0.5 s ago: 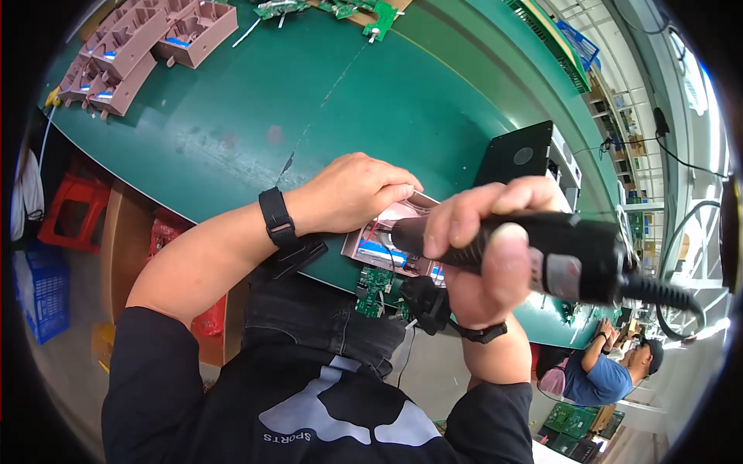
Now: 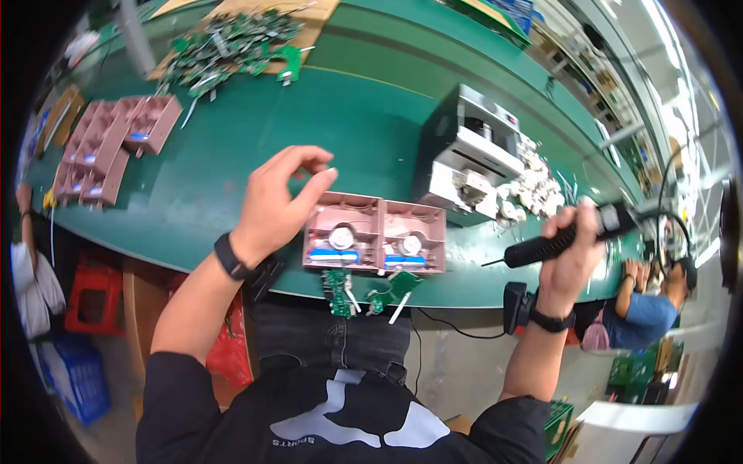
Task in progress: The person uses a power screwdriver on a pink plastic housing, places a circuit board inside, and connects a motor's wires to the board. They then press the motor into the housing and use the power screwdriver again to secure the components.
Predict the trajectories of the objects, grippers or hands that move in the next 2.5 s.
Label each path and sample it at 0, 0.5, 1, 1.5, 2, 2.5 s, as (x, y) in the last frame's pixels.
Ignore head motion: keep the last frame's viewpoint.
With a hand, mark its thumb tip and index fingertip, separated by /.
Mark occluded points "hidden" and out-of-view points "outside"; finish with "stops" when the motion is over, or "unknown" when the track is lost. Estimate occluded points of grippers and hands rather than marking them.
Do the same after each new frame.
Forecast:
black power screwdriver: (565, 237) (519, 189) (479, 204) (476, 229) hidden hidden
pink plastic housing pair with wired circuit boards: (376, 235) (359, 231) (347, 231) (312, 223) (300, 145) (352, 77)
left hand: (333, 181)/(331, 168) (386, 239)/(355, 243) (366, 243)/(348, 251) (311, 235)/(304, 245) (300, 148)/(289, 163) (360, 69)/(347, 75)
right hand: (598, 207)/(583, 204) (530, 171)/(524, 170) (493, 174)/(501, 156) (505, 188)/(514, 177) (512, 263)/(512, 275) (495, 268)/(499, 281)

